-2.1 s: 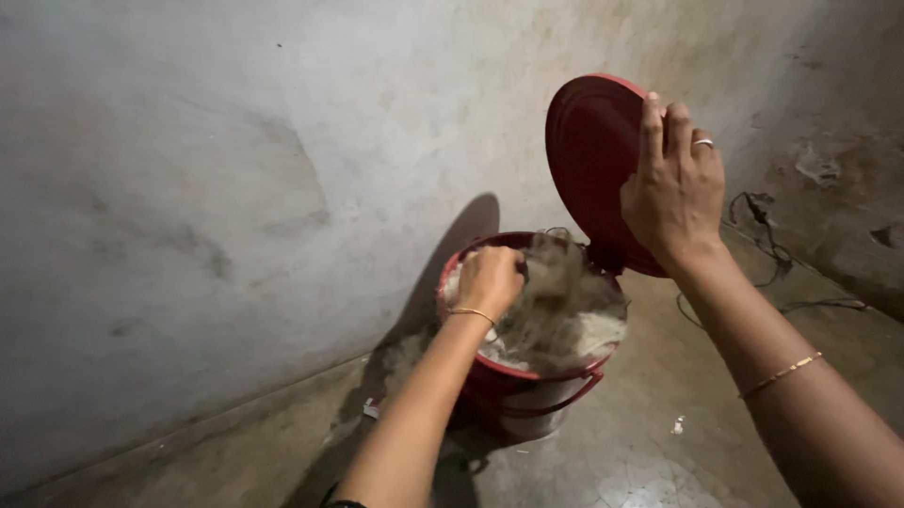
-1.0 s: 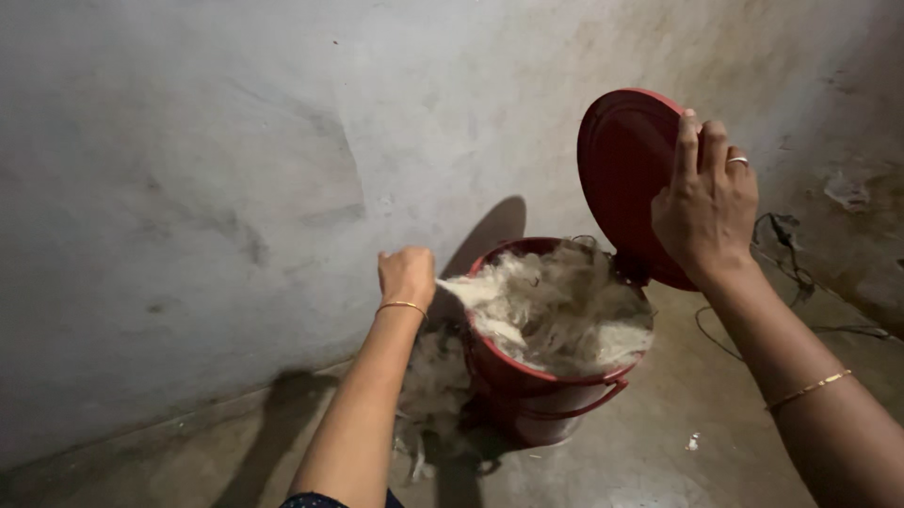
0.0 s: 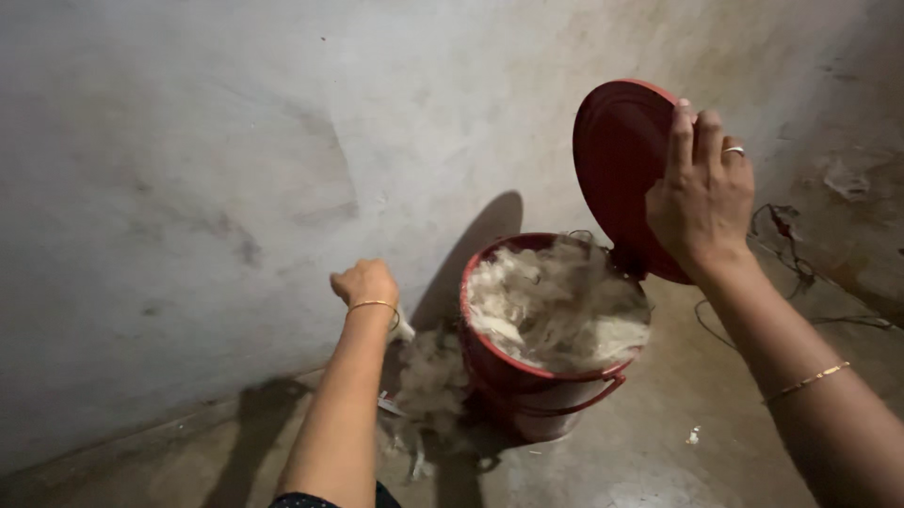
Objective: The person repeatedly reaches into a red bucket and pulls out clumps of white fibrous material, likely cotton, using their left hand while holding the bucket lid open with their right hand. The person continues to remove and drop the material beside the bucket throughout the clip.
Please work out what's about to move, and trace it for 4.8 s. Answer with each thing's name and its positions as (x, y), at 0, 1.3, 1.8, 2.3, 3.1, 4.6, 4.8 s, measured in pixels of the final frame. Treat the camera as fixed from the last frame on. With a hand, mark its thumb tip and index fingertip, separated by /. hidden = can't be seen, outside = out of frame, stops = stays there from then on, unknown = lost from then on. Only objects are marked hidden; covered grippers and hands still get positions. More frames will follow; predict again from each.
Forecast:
left hand: (377, 280)/(379, 281) (534, 286)/(536, 283) (577, 246)/(570, 239) (485, 272)/(488, 271) (401, 292)/(402, 288) (537, 302)/(521, 280) (518, 332)/(517, 295)

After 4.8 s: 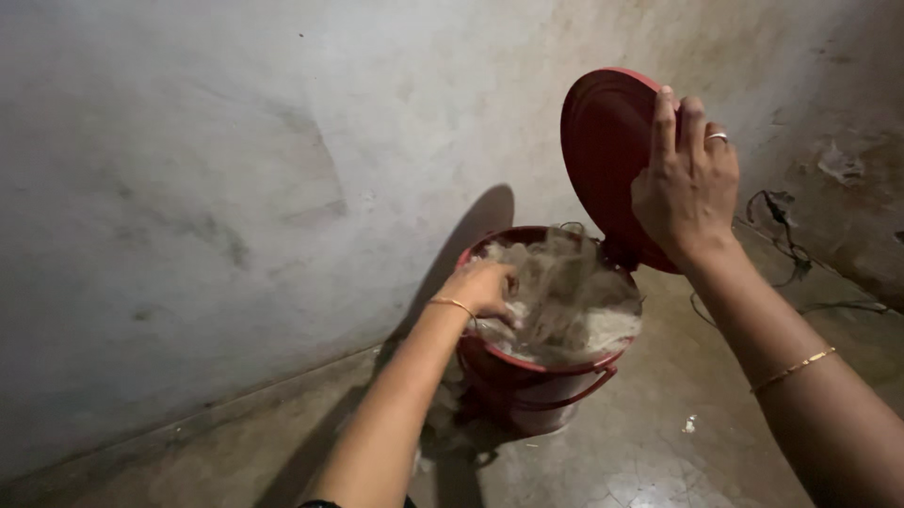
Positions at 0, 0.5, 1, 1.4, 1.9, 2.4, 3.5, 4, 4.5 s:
white cotton clump: hidden (480, 275) (414, 309) hidden hidden hidden hidden hidden hidden
left hand: (512, 327)/(510, 290) (465, 272)/(472, 268) (396, 292)/(398, 287) (465, 275)/(469, 271) (505, 284)/(508, 281) (474, 266)/(483, 267) (447, 274)/(445, 275) (497, 281)/(499, 281) (480, 280)/(481, 276)

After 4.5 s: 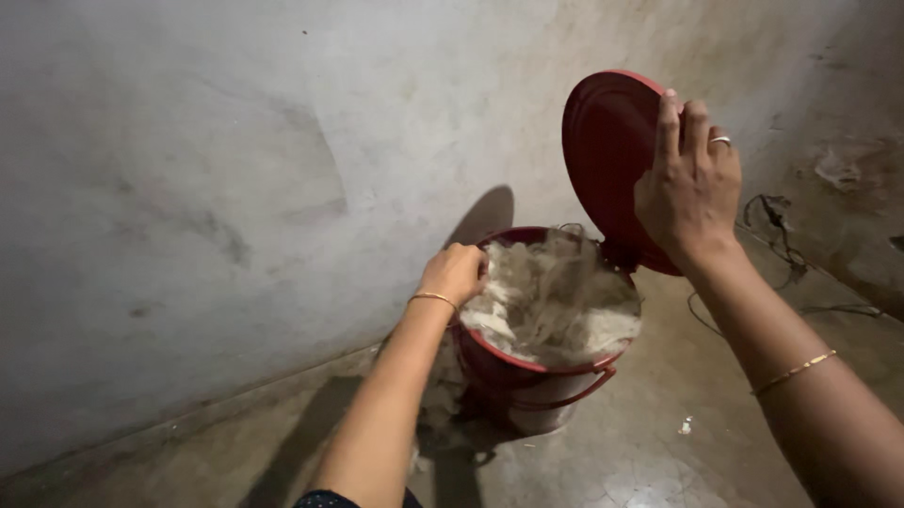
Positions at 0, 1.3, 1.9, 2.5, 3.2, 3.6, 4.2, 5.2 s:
left hand: (480, 278)/(481, 274) (415, 278)/(416, 271) (491, 281)/(493, 284) (481, 265)/(486, 260) (394, 291)/(396, 287) (474, 276)/(473, 274) (502, 278)/(501, 274) (417, 244)/(420, 245)

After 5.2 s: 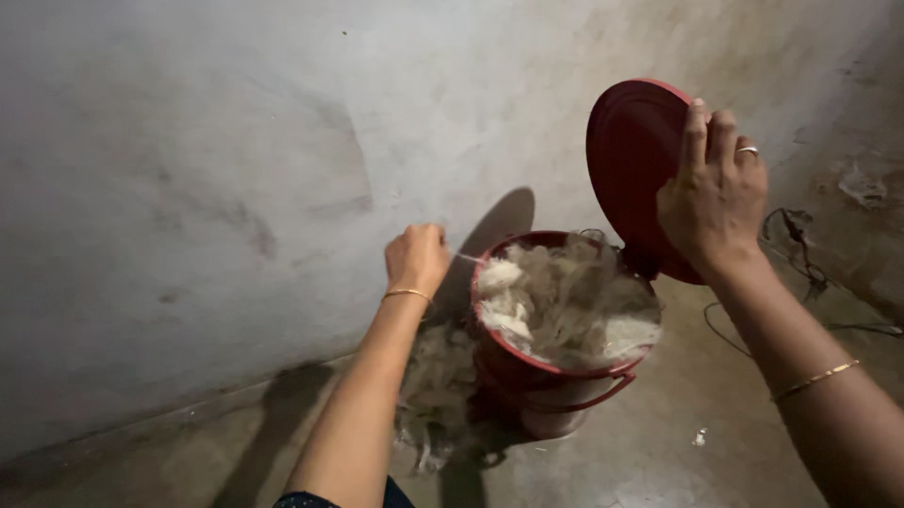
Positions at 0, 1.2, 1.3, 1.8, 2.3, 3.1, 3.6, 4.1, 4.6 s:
left hand: (438, 242)/(440, 243) (514, 274)/(515, 275) (515, 271)/(515, 271) (483, 253)/(486, 249) (399, 262)/(401, 265) (423, 308)/(417, 292) (541, 279)/(542, 276) (543, 305)/(552, 297) (551, 294)/(545, 294)

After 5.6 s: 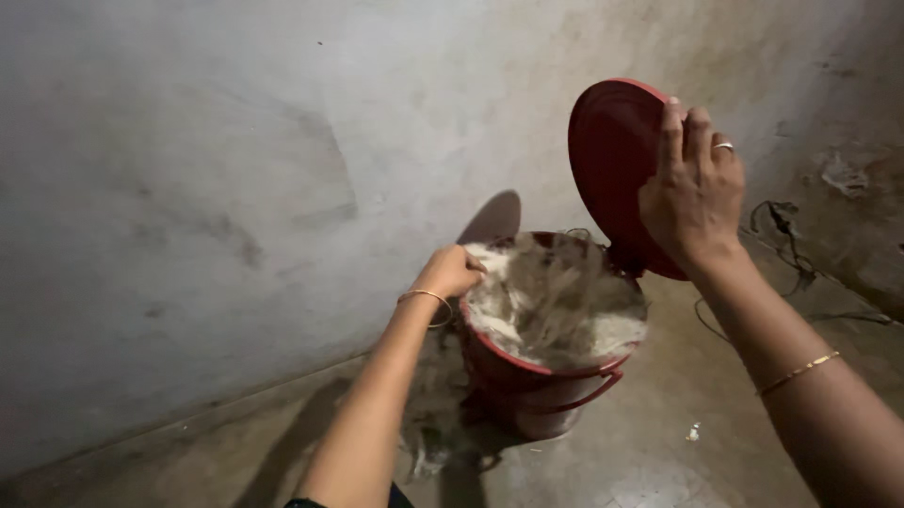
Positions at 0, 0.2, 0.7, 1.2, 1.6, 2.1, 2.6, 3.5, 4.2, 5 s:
red bucket lid: (631, 178) (632, 177) (630, 175) (631, 173) (631, 173) (632, 177) (632, 179) (636, 180) (632, 179) (649, 175)
white cotton clump: hidden hidden hidden hidden (503, 270) (487, 281) (465, 289) (450, 233) (430, 290) hidden
left hand: (475, 278)/(482, 269) (488, 293)/(496, 290) (468, 259)/(471, 249) (487, 261)/(500, 255) (499, 260)/(491, 257) (470, 298)/(493, 284) (449, 288)/(456, 281) (445, 214)/(441, 229) (414, 284)/(414, 277) (464, 294)/(462, 287)
right hand: (665, 176)/(678, 100) (667, 176)/(680, 99) (670, 177)/(680, 99) (667, 174)/(682, 102) (667, 172)/(677, 98) (669, 172)/(677, 101) (666, 174)/(675, 103) (671, 176)/(681, 101) (667, 177)/(676, 103) (712, 173)/(724, 99)

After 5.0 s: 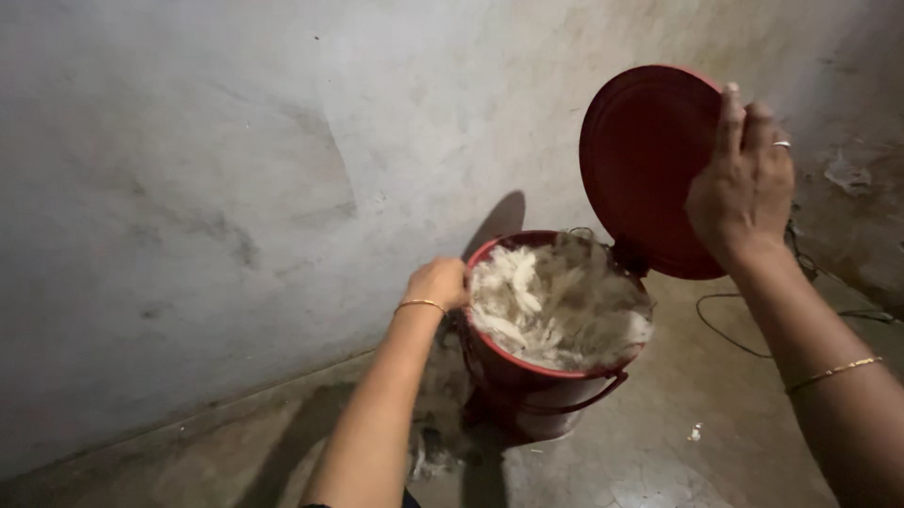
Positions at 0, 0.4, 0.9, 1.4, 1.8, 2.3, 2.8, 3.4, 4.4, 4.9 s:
white cotton clump: hidden (488, 293) (472, 290) (455, 310) (471, 302) (480, 311) (487, 301) (457, 300) hidden hidden
left hand: (468, 293)/(466, 286) (473, 300)/(480, 297) (456, 278)/(458, 272) (427, 280)/(430, 280) (457, 277)/(448, 282) (468, 296)/(481, 285) (484, 278)/(486, 275) (437, 276)/(446, 273) (455, 280)/(453, 281) (527, 275)/(508, 271)
right hand: (724, 169)/(739, 92) (751, 147)/(770, 124) (734, 152)/(743, 169) (725, 157)/(738, 172) (728, 158)/(738, 178) (726, 159)/(735, 177) (730, 159)/(741, 176) (722, 157)/(737, 168) (726, 157)/(738, 168) (723, 161)/(736, 177)

